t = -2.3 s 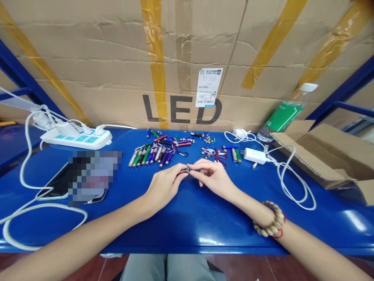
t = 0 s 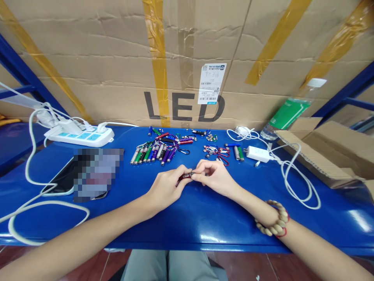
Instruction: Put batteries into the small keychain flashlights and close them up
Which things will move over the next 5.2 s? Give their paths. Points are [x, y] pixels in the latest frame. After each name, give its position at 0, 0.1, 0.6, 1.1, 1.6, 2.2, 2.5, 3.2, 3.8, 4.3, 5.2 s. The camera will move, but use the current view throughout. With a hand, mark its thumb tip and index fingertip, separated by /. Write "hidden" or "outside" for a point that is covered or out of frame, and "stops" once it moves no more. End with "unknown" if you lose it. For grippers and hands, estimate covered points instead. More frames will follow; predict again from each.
left hand: [190, 177]/[189, 178] [190, 177]/[189, 178] [190, 177]/[189, 178] [190, 175]/[191, 173] [189, 173]/[193, 171] [187, 171]/[194, 169] [188, 172]/[194, 172] [192, 181]/[197, 180] [191, 179]/[194, 179] [192, 177]/[197, 173] [187, 170]/[191, 169]
right hand: [190, 177]/[198, 177] [190, 177]/[197, 177] [190, 177]/[197, 176] [191, 174]/[194, 174] [190, 173]/[196, 174] [192, 173]/[195, 173] [192, 176]/[197, 175] [191, 180]/[203, 183] [188, 174]/[199, 188] [193, 166]/[199, 187] [192, 171]/[190, 166]

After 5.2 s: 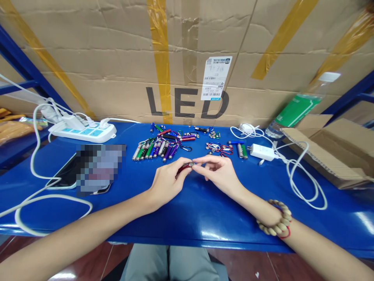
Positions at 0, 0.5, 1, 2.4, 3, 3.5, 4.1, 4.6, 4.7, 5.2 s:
red keychain flashlight: [186, 165] [188, 167] [188, 166] [190, 169] [190, 168] [192, 173] stops
left hand: [189, 167]/[192, 166] [190, 168]/[192, 160] [189, 168]/[191, 165] [188, 170]/[195, 172] [191, 171]/[196, 171] [191, 175]/[197, 178] [192, 176]/[196, 173] [192, 174]/[196, 171] stops
right hand: [193, 168]/[192, 163] [198, 162]/[197, 162] [196, 163]/[195, 160] [195, 172]/[196, 172] [196, 172]/[198, 173] [195, 175]/[199, 180] [195, 175]/[202, 180] stops

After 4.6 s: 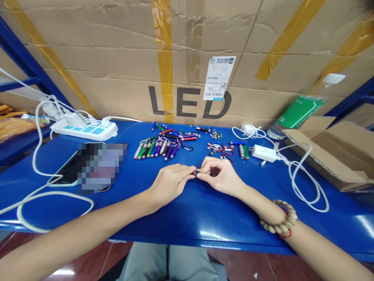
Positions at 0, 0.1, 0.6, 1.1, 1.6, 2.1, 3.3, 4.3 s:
right hand: [197, 173]/[204, 178] [197, 173]/[204, 178] [197, 173]/[203, 177] [196, 172]/[200, 174] [195, 170]/[198, 171] [196, 169]/[198, 170] [199, 154]/[196, 146] [196, 170]/[197, 171]

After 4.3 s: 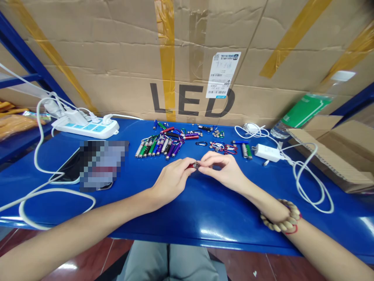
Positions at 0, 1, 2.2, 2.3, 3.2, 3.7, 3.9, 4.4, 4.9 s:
red keychain flashlight: [192, 165] [194, 175] [192, 167] [192, 167] [194, 169] [195, 169] [195, 170] [195, 176] [193, 174]
left hand: [192, 167]/[197, 168] [193, 178]/[197, 180] [195, 170]/[199, 169] [194, 169]/[200, 169] [195, 171]/[200, 171] [195, 172]/[201, 173] [194, 173]/[198, 174] stops
right hand: [198, 169]/[200, 170] [197, 177]/[202, 181] [197, 169]/[200, 166] [198, 170]/[202, 170] [199, 172]/[205, 172] [199, 173]/[203, 173] [199, 175]/[203, 175] [196, 179]/[208, 182] [197, 175]/[209, 180]

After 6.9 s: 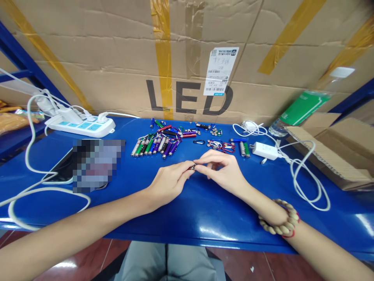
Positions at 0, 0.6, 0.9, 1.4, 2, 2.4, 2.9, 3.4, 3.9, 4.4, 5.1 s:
left hand: [191, 169]/[197, 171] [190, 168]/[193, 172] [191, 168]/[194, 170] [191, 169]/[194, 170] [191, 169]/[194, 170] [191, 169]/[195, 169] [191, 168]/[193, 167] [192, 176]/[194, 179] [191, 177]/[192, 179] [193, 174]/[193, 176] [193, 172]/[198, 169]
right hand: [195, 167]/[193, 165] [194, 169]/[191, 162] [194, 169]/[192, 162] [195, 169]/[193, 164] [195, 170]/[195, 166] [195, 169]/[196, 167] [197, 167]/[197, 166] [196, 175]/[199, 179] [191, 177]/[206, 180] [191, 173]/[205, 177] [191, 172]/[201, 174]

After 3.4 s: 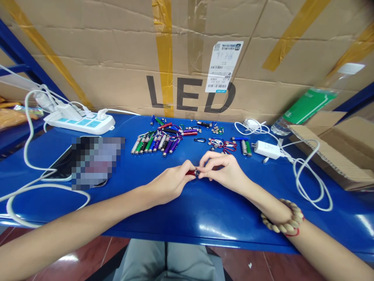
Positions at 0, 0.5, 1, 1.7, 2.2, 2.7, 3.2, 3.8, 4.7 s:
left hand: [192, 174]/[194, 177] [191, 175]/[193, 178] [193, 173]/[193, 174] [193, 171]/[198, 168] [191, 167]/[197, 164] [192, 168]/[197, 166] [190, 169]/[195, 172] [194, 174]/[198, 175] [194, 171]/[199, 169]
right hand: [197, 173]/[200, 178] [192, 176]/[207, 178] [191, 171]/[205, 175] [192, 171]/[201, 172] [195, 169]/[198, 166] [196, 169]/[198, 168] [197, 171]/[201, 172] [194, 177]/[206, 181] [195, 172]/[204, 175]

